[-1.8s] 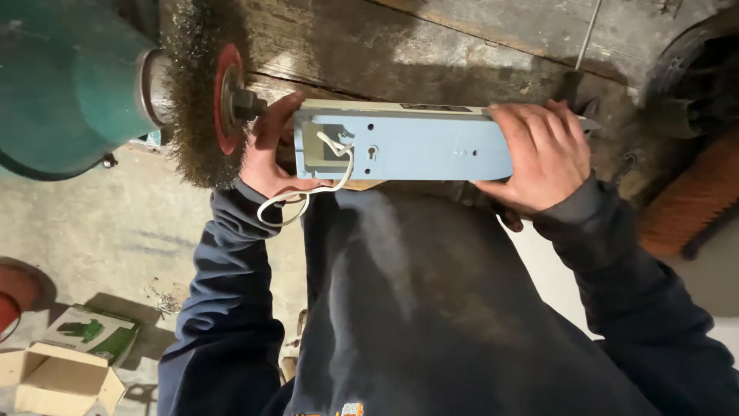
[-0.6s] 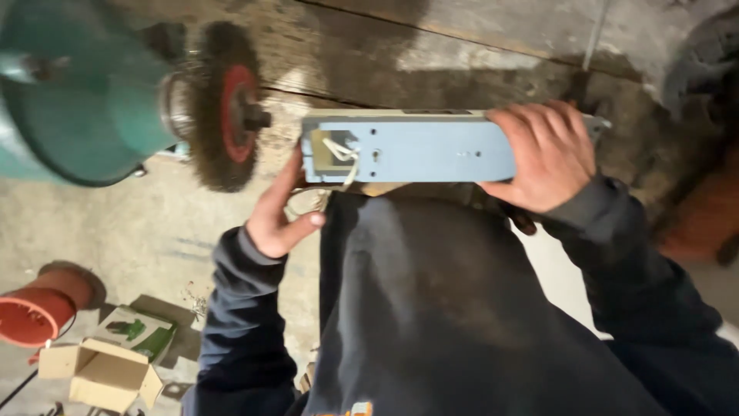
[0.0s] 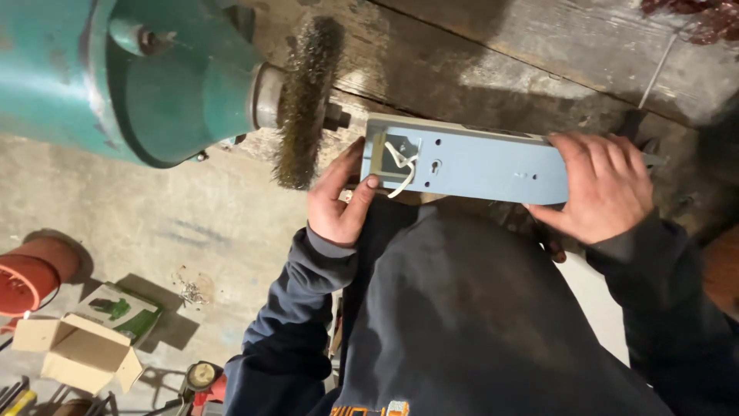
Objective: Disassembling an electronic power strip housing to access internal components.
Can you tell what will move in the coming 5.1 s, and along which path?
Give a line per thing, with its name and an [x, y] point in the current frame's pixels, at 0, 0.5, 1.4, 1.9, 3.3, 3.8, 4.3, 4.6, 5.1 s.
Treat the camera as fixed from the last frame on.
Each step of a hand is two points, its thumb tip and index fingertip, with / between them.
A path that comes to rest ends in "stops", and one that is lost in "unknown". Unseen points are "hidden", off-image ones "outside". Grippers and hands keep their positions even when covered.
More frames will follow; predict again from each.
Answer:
cream housing with circuit board and cord: [494, 131] [500, 131] [495, 138] [513, 135] [511, 131] stops
left hand: [373, 177]/[360, 144] [370, 170]/[359, 144] [367, 172]/[360, 148] [373, 164]/[364, 142] [366, 155]/[360, 139] [366, 148]/[356, 116] [362, 134]/[353, 115] [368, 138]/[358, 107] [362, 145]/[353, 111]
right hand: [533, 199]/[559, 137] [524, 201]/[559, 136] [515, 198]/[552, 140] [597, 214]/[673, 144] [595, 211]/[646, 145] [594, 205]/[642, 139] [595, 207]/[642, 137] [588, 205]/[640, 139] [589, 207]/[634, 143]

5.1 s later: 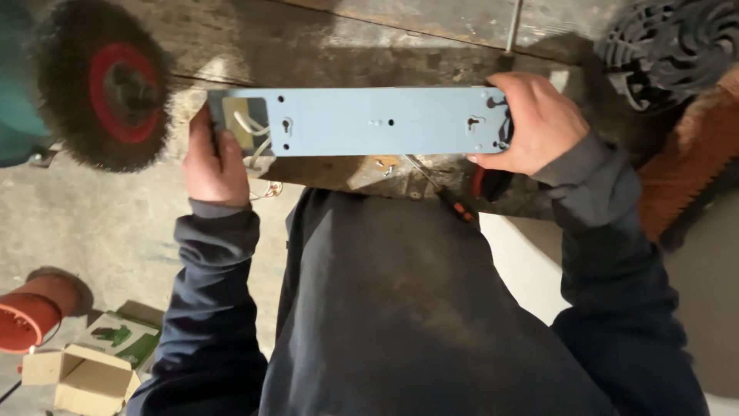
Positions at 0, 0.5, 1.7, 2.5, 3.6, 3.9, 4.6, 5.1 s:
light blue plastic back plate: [367, 121] [367, 140] [369, 149] stops
cream housing with circuit board and cord: [364, 88] [360, 110] [368, 119] stops
left hand: [224, 135]/[205, 102] [237, 117]/[224, 108] [305, 171]/[268, 118] [292, 195]/[267, 128] [283, 195]/[260, 129] stops
right hand: [477, 155]/[500, 77] [478, 165]/[495, 90] [447, 166]/[450, 92] [451, 154]/[439, 84] [448, 155]/[437, 83] [447, 155]/[439, 82] [459, 155]/[453, 71] [467, 152]/[476, 70]

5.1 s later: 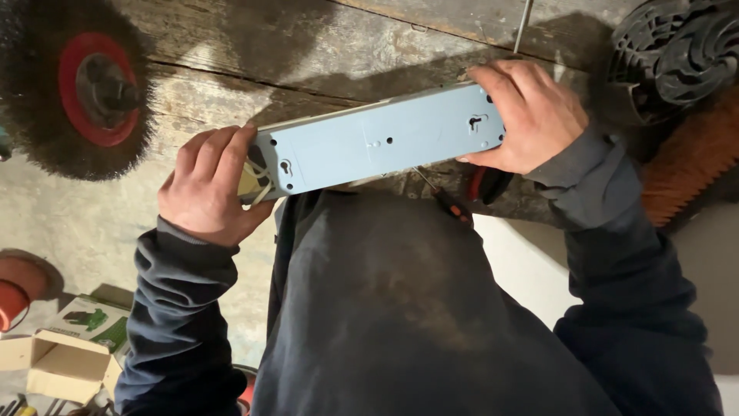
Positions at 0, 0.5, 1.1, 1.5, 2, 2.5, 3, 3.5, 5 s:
light blue plastic back plate: [364, 144] [369, 147] [380, 167] [403, 165] [428, 119] [376, 61] [364, 84] [368, 73] [359, 66]
cream housing with circuit board and cord: [357, 109] [362, 111] [362, 114] [379, 152] stops
left hand: [270, 193]/[249, 125] [272, 191]/[250, 126] [251, 211]/[250, 151] [274, 234]/[276, 156] [356, 181]/[346, 101] [313, 100]/[358, 125] [291, 112]/[353, 135] [312, 132]/[342, 134] [287, 111]/[332, 117]
right hand: [465, 152]/[478, 68] [487, 152]/[504, 74] [507, 171]/[534, 100] [551, 182]/[557, 89] [593, 81]/[565, 39] outside outside outside outside

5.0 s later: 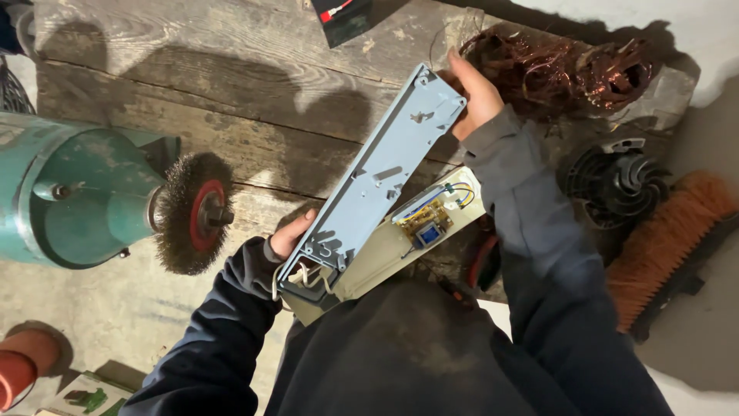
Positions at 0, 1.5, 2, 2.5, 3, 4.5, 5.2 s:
light blue plastic back plate: [372, 183] [382, 198] [371, 215] [376, 215] [376, 216] [327, 186] [322, 181]
left hand: [311, 212]/[346, 216] [316, 253]/[341, 255] [324, 258]/[344, 255] [327, 258]/[341, 260] [331, 260]/[343, 261] [279, 275]/[305, 264] [275, 267]/[299, 257]
right hand: [458, 49]/[434, 63] [413, 205]/[428, 178] [386, 208]/[395, 200] [390, 207]/[391, 202] [392, 208]/[389, 203] [321, 133]/[307, 123] [353, 149]/[335, 144]

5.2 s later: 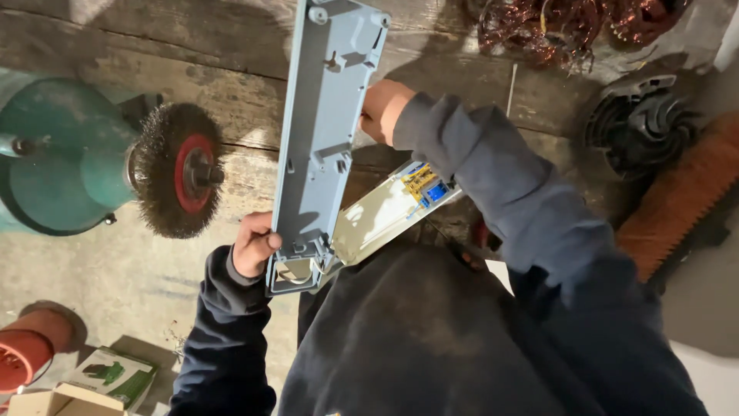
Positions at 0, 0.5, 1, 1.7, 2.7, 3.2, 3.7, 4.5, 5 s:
light blue plastic back plate: [321, 150] [338, 146] [411, 188] [436, 212] [408, 213] [390, 231] [386, 222] [394, 216] [391, 227]
cream housing with circuit board and cord: [381, 217] [381, 217] [381, 217] [381, 217] [381, 217] [381, 217] [343, 245] [321, 240] [346, 236]
left hand: [275, 242]/[300, 232] [288, 237]/[314, 225] [335, 172]/[342, 157] [338, 180]/[344, 158] [325, 309]/[317, 237] [330, 300]/[317, 246] [326, 296]/[319, 243] [319, 298]/[263, 255] [311, 287]/[261, 239]
right hand: [353, 114]/[333, 109] [398, 87]/[380, 82] [544, 127]/[516, 101] [574, 188]/[547, 145] [521, 182]/[482, 101] [487, 218]/[475, 142] [474, 200]/[461, 138] [482, 191]/[465, 133] [483, 218]/[483, 160]

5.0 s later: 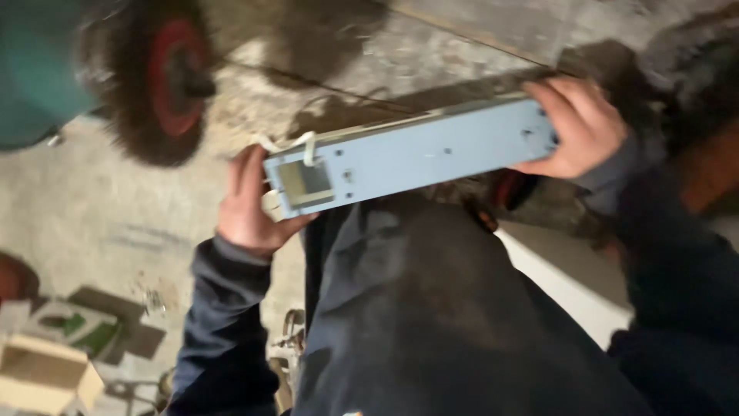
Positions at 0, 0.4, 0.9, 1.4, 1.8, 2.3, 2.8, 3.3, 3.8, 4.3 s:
cream housing with circuit board and cord: [406, 120] [496, 114] [423, 118] [379, 132] [398, 125] [472, 119] [460, 129] [418, 143] stops
right hand: [514, 160]/[535, 88] [508, 168]/[532, 97] [503, 162]/[526, 93] [505, 165]/[525, 101] [508, 169]/[525, 99] [509, 170]/[524, 105] [503, 173]/[519, 102] [502, 169]/[521, 106] [507, 171]/[516, 100] [511, 172]/[521, 104]

